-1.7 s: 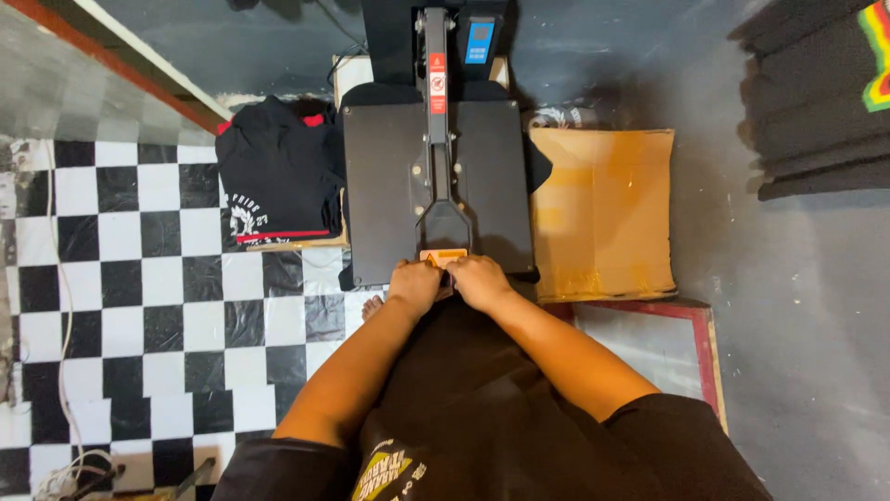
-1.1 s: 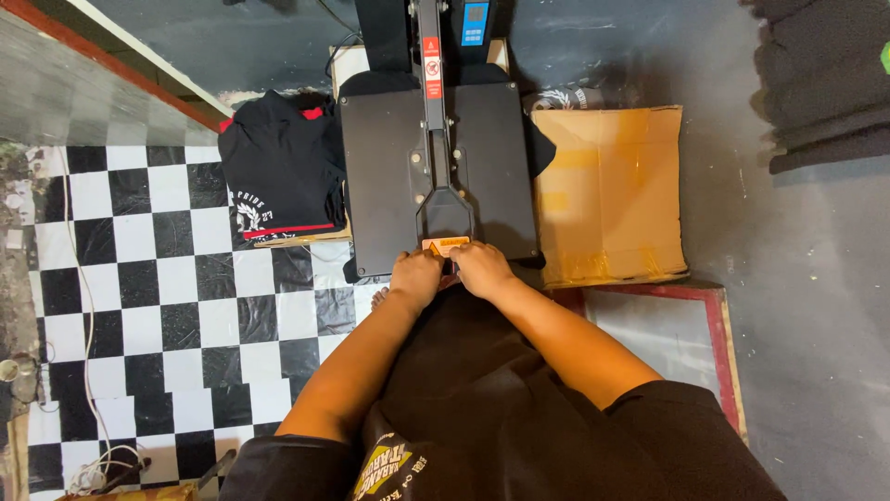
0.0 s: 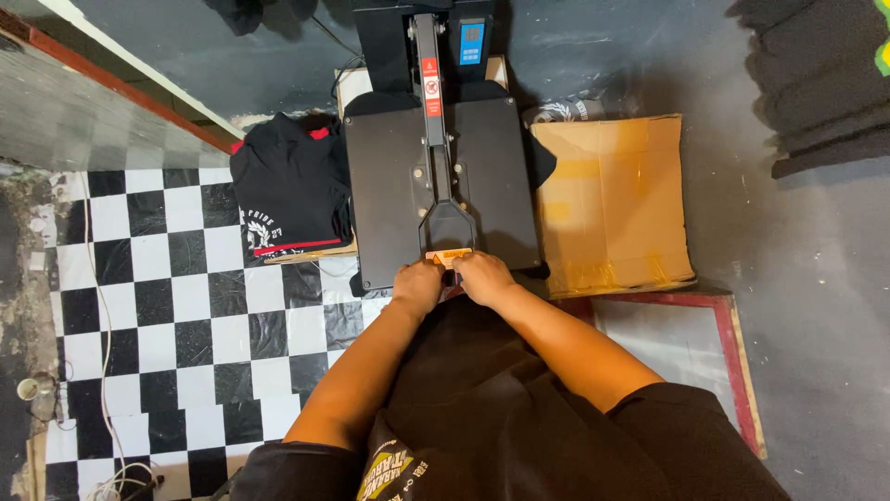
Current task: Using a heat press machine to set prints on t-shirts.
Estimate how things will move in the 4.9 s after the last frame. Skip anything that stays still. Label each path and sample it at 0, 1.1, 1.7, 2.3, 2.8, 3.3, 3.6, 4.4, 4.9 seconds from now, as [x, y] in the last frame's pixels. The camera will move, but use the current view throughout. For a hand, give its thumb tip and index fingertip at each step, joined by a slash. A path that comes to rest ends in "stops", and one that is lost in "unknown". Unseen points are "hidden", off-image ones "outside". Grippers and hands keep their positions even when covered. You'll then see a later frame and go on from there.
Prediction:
black heat press lid with lever handle: [441, 186] [441, 190] [443, 191] [443, 188] [444, 172] [445, 171] [426, 136] stops
black Metallica print t-shirt: hidden hidden hidden hidden [451, 312] [451, 312] [451, 312] [451, 312] [433, 268]
left hand: [436, 281]/[439, 277] [441, 290]/[439, 278] [439, 297]/[442, 279] [450, 306]/[447, 282] [427, 132]/[396, 96] [406, 54]/[376, 8] [419, 64]/outside [405, 268]/[384, 235] [433, 299]/[432, 279]
right hand: [468, 280]/[462, 273] [466, 287]/[462, 274] [469, 295]/[460, 279] [478, 303]/[464, 279] [476, 128]/[487, 82] [461, 47]/outside [473, 42]/outside [507, 238]/[533, 206] [450, 296]/[446, 276]

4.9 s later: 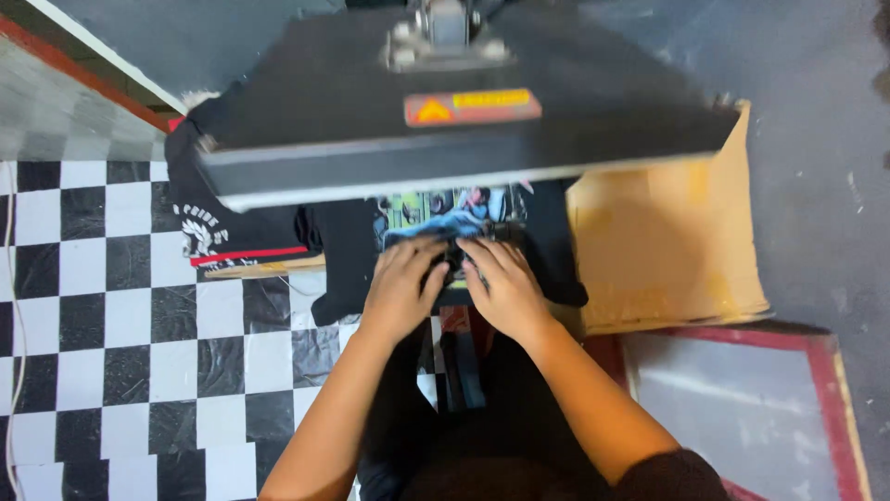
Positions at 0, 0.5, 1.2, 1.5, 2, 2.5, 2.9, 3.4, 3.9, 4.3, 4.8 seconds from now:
black Metallica print t-shirt: [448, 223] [438, 224] [438, 232] [439, 258] [437, 294] [434, 284] stops
left hand: [444, 270]/[443, 246] [348, 300]/[318, 275] [333, 298]/[311, 297] [330, 350]/[310, 347] [353, 341]/[326, 321] [405, 325]/[380, 286] [403, 323]/[377, 284] [407, 302]/[387, 265] [410, 302]/[388, 264] [409, 300]/[389, 262] [383, 320]/[359, 283]
right hand: [466, 266]/[461, 240] [554, 274]/[570, 257] [546, 280]/[562, 273] [546, 330]/[559, 322] [517, 343]/[538, 315] [501, 323]/[521, 287] [458, 317]/[470, 276] [485, 309]/[503, 270] [451, 327]/[463, 283] [492, 310]/[511, 272] [477, 319]/[493, 277]

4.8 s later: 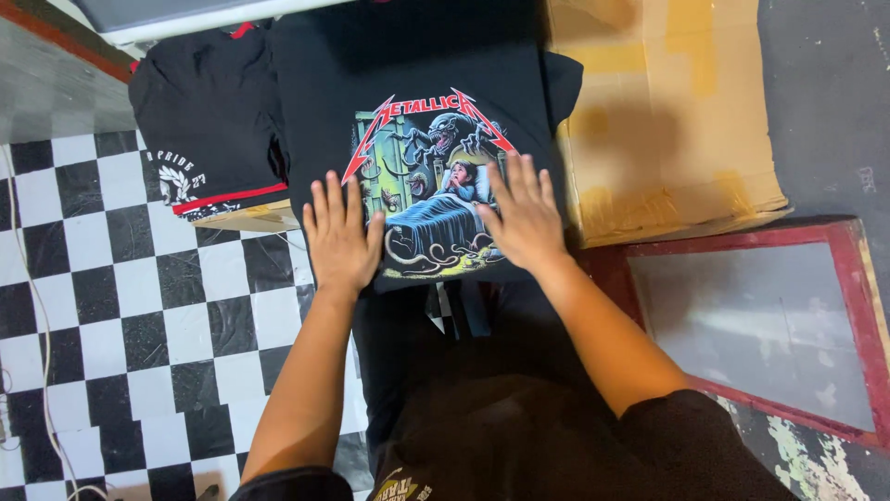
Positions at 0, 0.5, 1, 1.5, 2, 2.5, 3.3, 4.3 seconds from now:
left hand: [379, 213]/[349, 176] [373, 239]/[346, 205] [353, 290]/[314, 253] [349, 297]/[307, 256] [369, 295]/[308, 242] [412, 234]/[396, 193] [400, 238]/[378, 198] [382, 198]/[358, 160]
right hand: [479, 206]/[493, 161] [481, 232]/[491, 188] [544, 260]/[564, 215] [545, 268]/[570, 216] [530, 262]/[567, 193] [470, 234]/[474, 188] [469, 203]/[483, 159] [475, 237]/[482, 197]

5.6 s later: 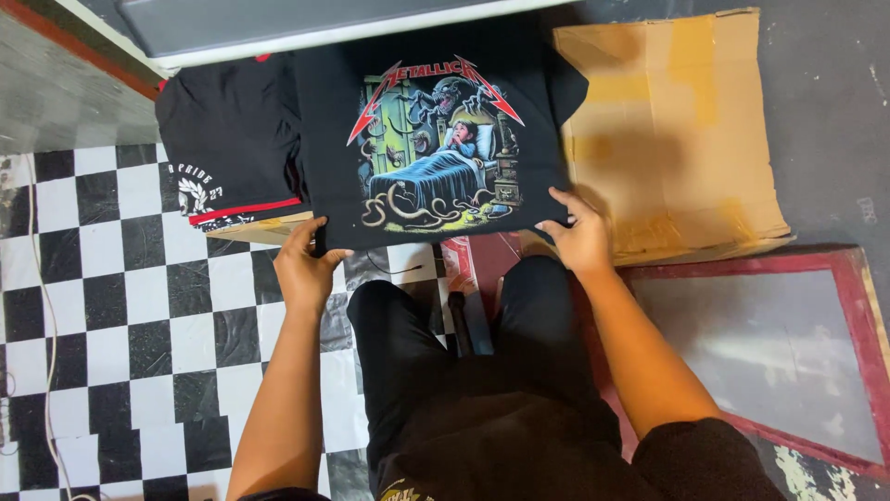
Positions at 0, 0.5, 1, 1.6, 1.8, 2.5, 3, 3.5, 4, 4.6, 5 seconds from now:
black heat press lid with lever handle: [362, 18] [362, 18] [362, 18] [362, 18] [362, 18] [362, 18] [362, 18] outside outside outside [411, 73]
black Metallica print t-shirt: [434, 139] [435, 138] [432, 137] [428, 108] [423, 93] outside outside outside outside outside hidden
left hand: [353, 252]/[323, 221] [389, 258]/[341, 194] [385, 258]/[368, 204] [444, 237]/[436, 183] [444, 236]/[434, 184] [435, 191]/[426, 129] outside unknown
right hand: [540, 225]/[553, 188] [501, 230]/[526, 176] [512, 225]/[530, 182] [452, 229]/[461, 186] [452, 230]/[459, 183] [473, 175]/[478, 109] outside unknown

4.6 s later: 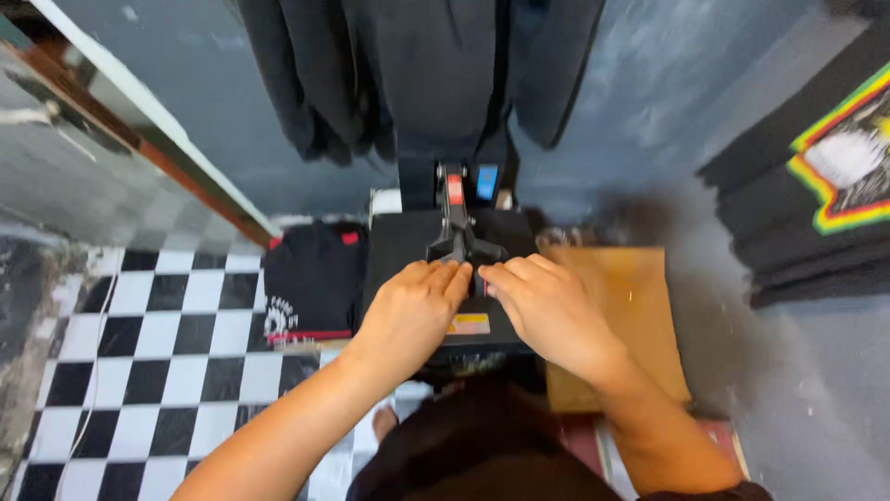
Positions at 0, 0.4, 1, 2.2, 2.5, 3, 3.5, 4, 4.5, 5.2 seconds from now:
black heat press lid with lever handle: [456, 271] [451, 300] [452, 300] [450, 299] [450, 300] [450, 299] [450, 300] [448, 299] [449, 297] [456, 281]
left hand: [448, 303]/[461, 262] [447, 386]/[448, 386] [438, 388]/[440, 383] [448, 392]/[442, 376] [448, 391]/[441, 375] [440, 387]/[440, 376] [442, 388]/[441, 376] [441, 382]/[445, 370] [449, 390]/[450, 368] [457, 249]/[439, 219]
right hand: [493, 293]/[485, 276] [479, 384]/[467, 372] [466, 381]/[459, 375] [463, 392]/[463, 374] [462, 393]/[462, 375] [463, 394]/[462, 375] [463, 393]/[461, 375] [465, 378]/[459, 373] [468, 387]/[465, 371] [480, 239]/[485, 213]

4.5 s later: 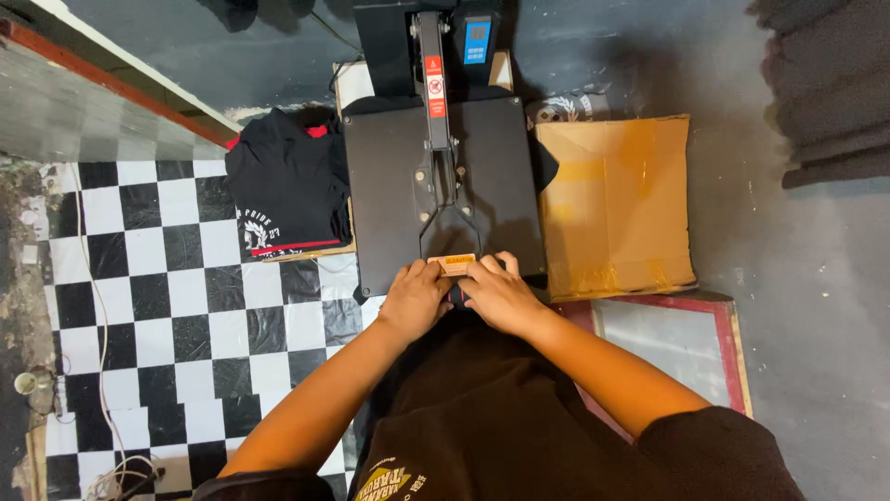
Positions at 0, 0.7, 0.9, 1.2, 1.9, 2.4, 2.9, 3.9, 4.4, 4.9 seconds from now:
black heat press lid with lever handle: [442, 192] [449, 181] [447, 166] [449, 172] [433, 154] stops
black Metallica print t-shirt: hidden [443, 333] [443, 333] [443, 333] [443, 333] [443, 333] [422, 295] [432, 294] [429, 301] [432, 333]
left hand: [447, 308]/[447, 284] [444, 177]/[409, 132] [422, 92]/[380, 36] [418, 87]/[380, 30] [427, 208]/[362, 137] [423, 325]/[408, 316] [381, 339]/[362, 312] [344, 329]/[326, 327] [341, 357]/[331, 352] [417, 343]/[405, 318]
right hand: [468, 306]/[464, 289] [479, 157]/[485, 114] [468, 80]/[475, 13] [464, 72]/[470, 14] [494, 187]/[525, 127] [462, 313]/[463, 304] [482, 323]/[493, 297] [511, 310]/[532, 299] [514, 336]/[528, 323] [456, 349]/[465, 321]

